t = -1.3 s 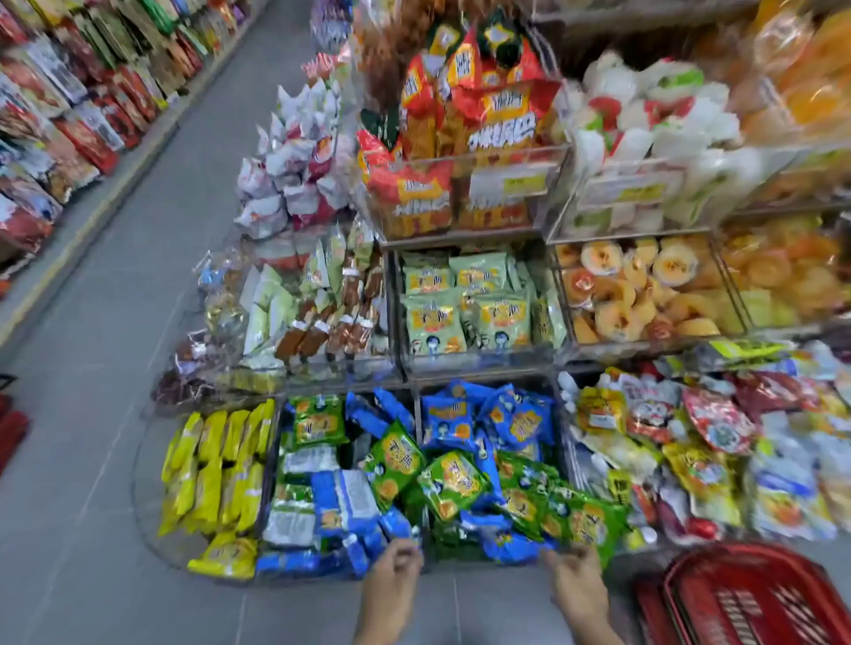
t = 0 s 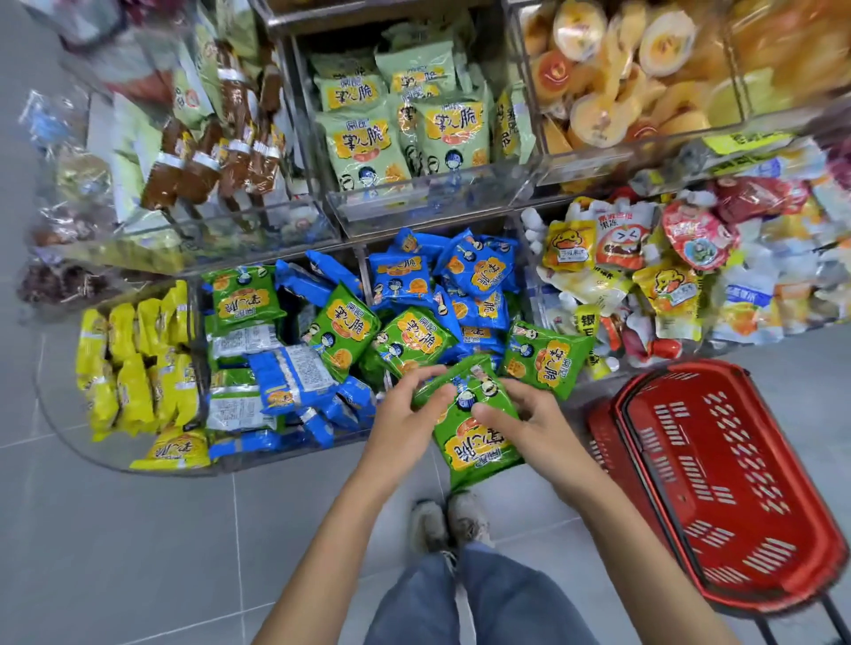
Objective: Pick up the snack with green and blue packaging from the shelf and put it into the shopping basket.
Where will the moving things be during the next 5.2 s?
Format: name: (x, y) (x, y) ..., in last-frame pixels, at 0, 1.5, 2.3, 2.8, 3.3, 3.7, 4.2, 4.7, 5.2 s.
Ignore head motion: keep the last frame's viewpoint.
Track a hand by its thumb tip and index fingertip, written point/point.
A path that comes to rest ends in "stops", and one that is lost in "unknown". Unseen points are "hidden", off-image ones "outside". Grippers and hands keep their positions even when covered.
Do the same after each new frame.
green snack packet: (468, 423) (428, 427) hidden hidden hidden hidden hidden hidden hidden
green snack packet: (547, 359) (538, 353) (396, 410) (374, 412) (358, 394) hidden hidden hidden hidden
green snack packet: (411, 340) (411, 340) (411, 340) (416, 335) (432, 357) (382, 385) (350, 347) (345, 351) (483, 431)
blue snack packet: (399, 281) (399, 281) (399, 281) (399, 281) (399, 281) (399, 281) (399, 281) (425, 263) (622, 467)
left hand: (452, 384)/(453, 365) (426, 438)/(414, 425) (401, 403)/(381, 386) (375, 406)/(369, 395) (358, 380)/(343, 382) (379, 367)/(374, 358) (350, 345)/(331, 343) (344, 349)/(333, 345) (487, 434)/(480, 411)
right hand: (471, 408)/(464, 393) (542, 361)/(554, 345) (454, 337)/(448, 357) (416, 329)/(443, 356) (444, 333)/(462, 309) (403, 362)/(395, 352) (399, 264)/(424, 290) (407, 274)/(450, 264) (605, 488)/(614, 463)

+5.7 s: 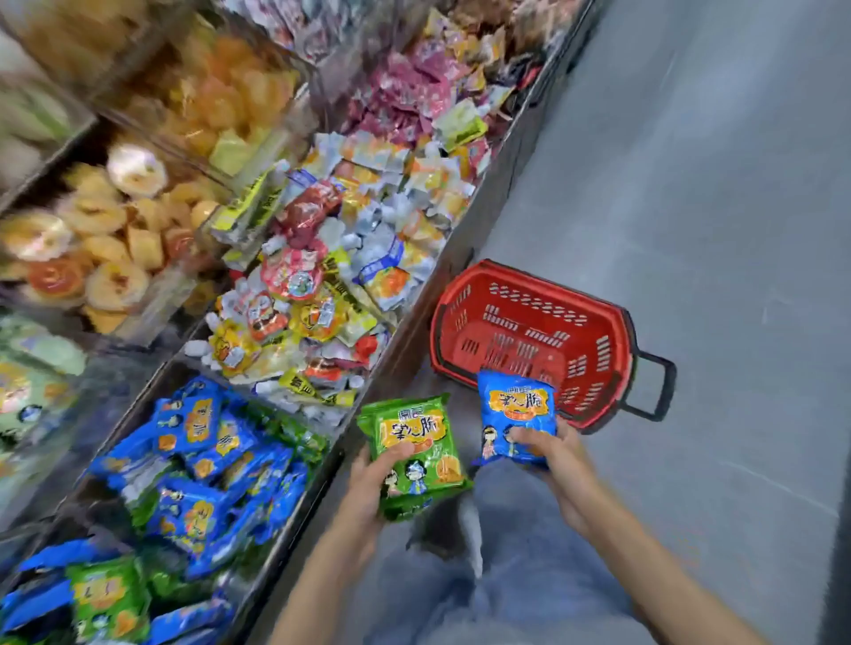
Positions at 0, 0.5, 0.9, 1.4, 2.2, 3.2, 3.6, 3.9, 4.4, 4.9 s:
green snack packet: hidden hidden hidden hidden hidden hidden (465, 327) (468, 328) (475, 339) (475, 350)
green snack packet: hidden hidden hidden hidden hidden (471, 336) (481, 354) (477, 356) hidden hidden
green snack packet: (415, 448) (507, 320) (506, 337) (500, 339) (492, 332) hidden hidden hidden hidden hidden
blue snack packet: (516, 418) (577, 345) (556, 376) (542, 389) stops
left hand: (419, 452)/(415, 433) (517, 320)/(507, 322) (514, 332)/(500, 338) (501, 340)/(503, 342) (489, 314)/(479, 330) (475, 326)/(458, 321) (469, 327)/(460, 324) (470, 328)/(461, 325) (473, 336)/(465, 331) (467, 341)/(466, 341)
right hand: (507, 436)/(512, 418) (568, 348)/(575, 340) (551, 377)/(554, 374) (544, 392)/(548, 394) (493, 334)/(495, 336) (483, 332)/(479, 337) (481, 352)/(482, 350) (477, 359)/(485, 362) (478, 343)/(486, 342) (480, 352)/(491, 347)

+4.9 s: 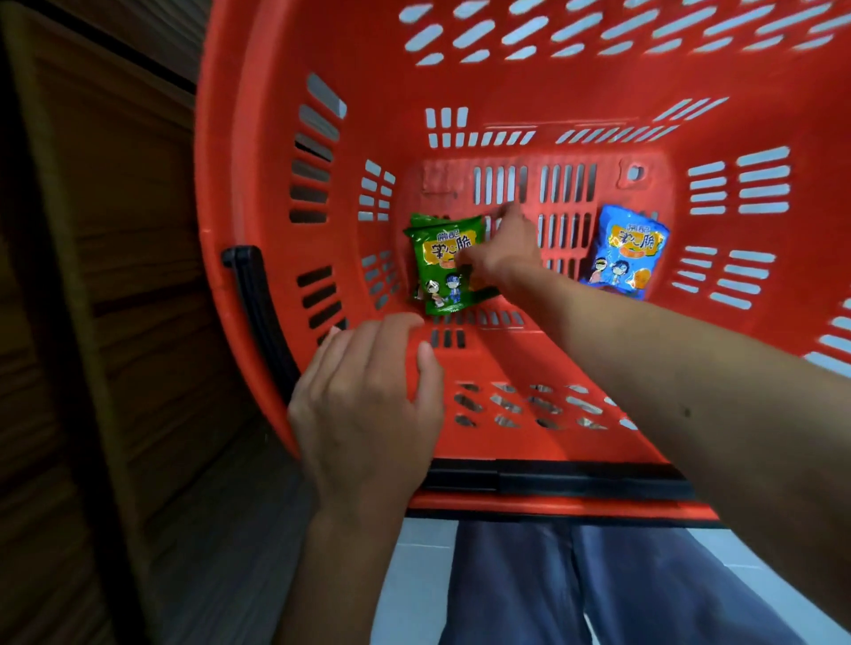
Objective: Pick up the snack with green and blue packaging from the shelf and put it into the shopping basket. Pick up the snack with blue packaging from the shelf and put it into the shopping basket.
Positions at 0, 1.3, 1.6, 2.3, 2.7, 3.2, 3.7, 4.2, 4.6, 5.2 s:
green snack packet: (447, 263) (451, 298) (451, 298) (451, 298) hidden hidden hidden hidden hidden hidden

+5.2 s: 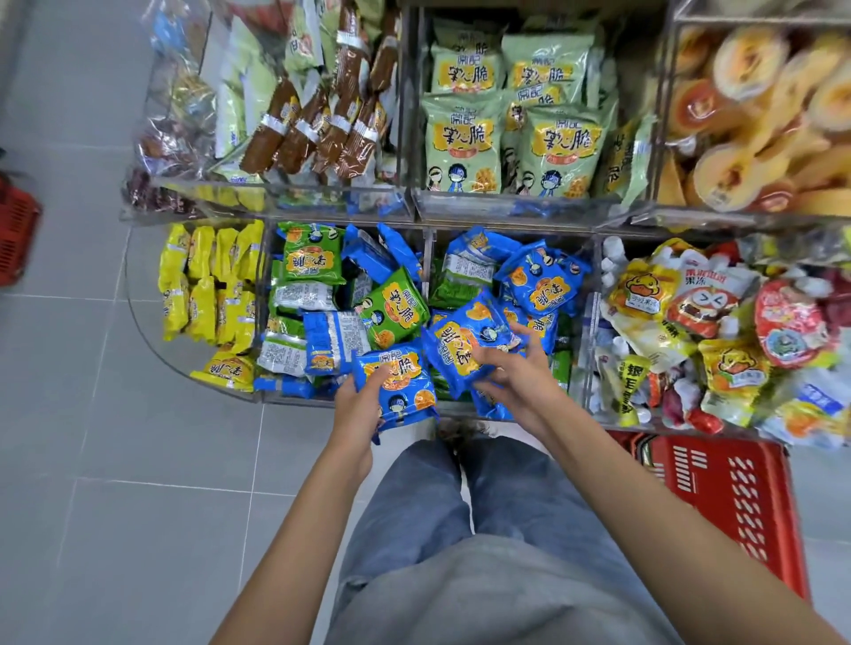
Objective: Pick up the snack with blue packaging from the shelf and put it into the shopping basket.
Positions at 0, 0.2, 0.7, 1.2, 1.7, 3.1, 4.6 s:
blue snack packet: (467, 344) (450, 339) (449, 346) (420, 331) (415, 334) hidden hidden
blue snack packet: (543, 282) (543, 282) (543, 282) (543, 282) (541, 272) (465, 345) (452, 366)
blue snack packet: (532, 326) (532, 326) (532, 326) (532, 326) (532, 326) (532, 326) (590, 353)
left hand: (386, 361)/(386, 364) (392, 342)/(416, 343) (440, 341)/(422, 325) (429, 315)/(410, 327) (427, 323)/(411, 322) (441, 297)/(468, 322) (463, 357)/(451, 349)
right hand: (470, 354)/(497, 327) (465, 341)/(489, 339) (455, 341)/(467, 317) (469, 299)/(465, 315) (515, 271)/(578, 272) (460, 317)/(459, 290) (579, 357)/(607, 357)

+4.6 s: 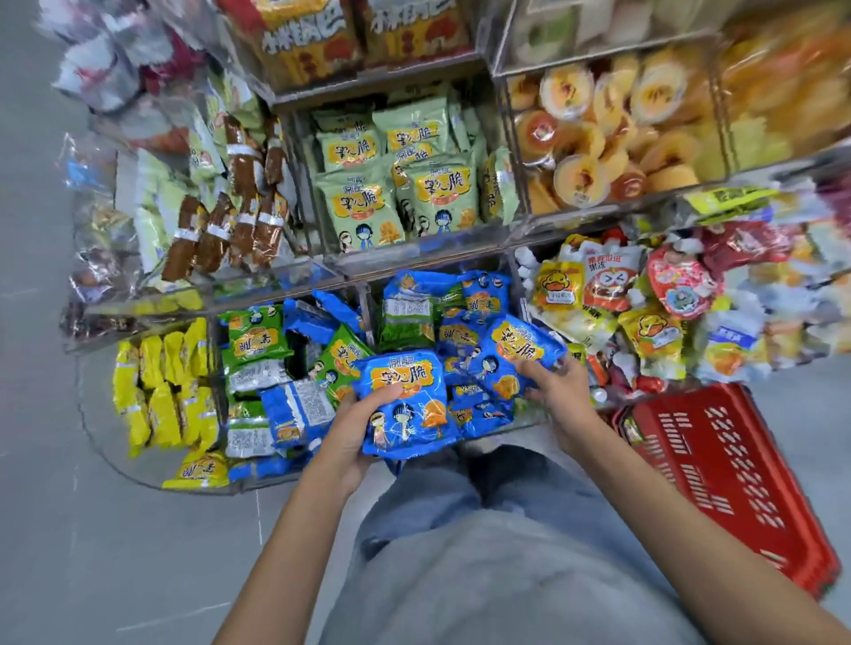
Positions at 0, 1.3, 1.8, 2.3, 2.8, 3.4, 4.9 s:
blue snack packet: hidden hidden hidden hidden hidden (708, 475) (705, 499)
blue snack packet: (404, 402) (784, 523) (676, 473) (677, 475) (671, 475) (698, 493) hidden
blue snack packet: (515, 355) (803, 588) (676, 517) (671, 515) (697, 512) stops
left hand: (406, 391)/(400, 386) (779, 518)/(758, 508) (676, 472)/(667, 468) (681, 475)/(667, 469) (677, 475)/(661, 466) (676, 463)/(668, 456) (656, 458)/(659, 457)
right hand: (514, 361)/(535, 354) (782, 586)/(775, 577) (667, 519)/(670, 517) (649, 499)/(671, 502) (689, 484)/(675, 480) (693, 490)/(686, 490) (685, 517)/(692, 513)

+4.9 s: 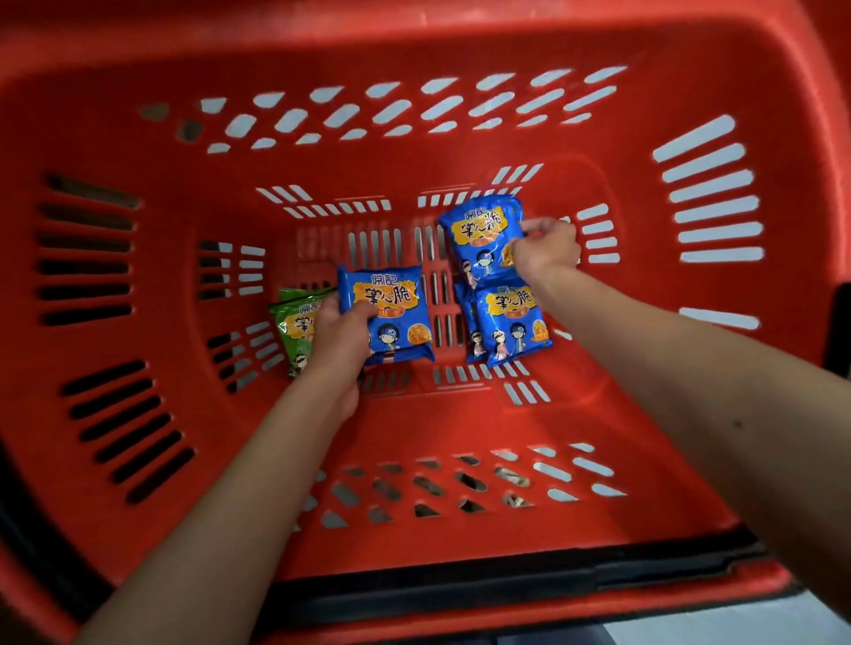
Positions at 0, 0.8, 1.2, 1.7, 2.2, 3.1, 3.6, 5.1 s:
blue snack packet: (387, 314) (490, 321) (519, 318) (539, 320) (539, 320) (539, 320) hidden hidden
blue snack packet: (483, 238) (459, 263) (459, 263) (459, 263) (459, 263) hidden hidden hidden
left hand: (371, 303)/(371, 290) (400, 347)/(394, 322) (446, 427)/(420, 443) (436, 462)/(423, 454) unknown
right hand: (521, 247)/(517, 225) (475, 320)/(483, 309) (523, 318)/(540, 314) (545, 350)/(565, 331) unknown

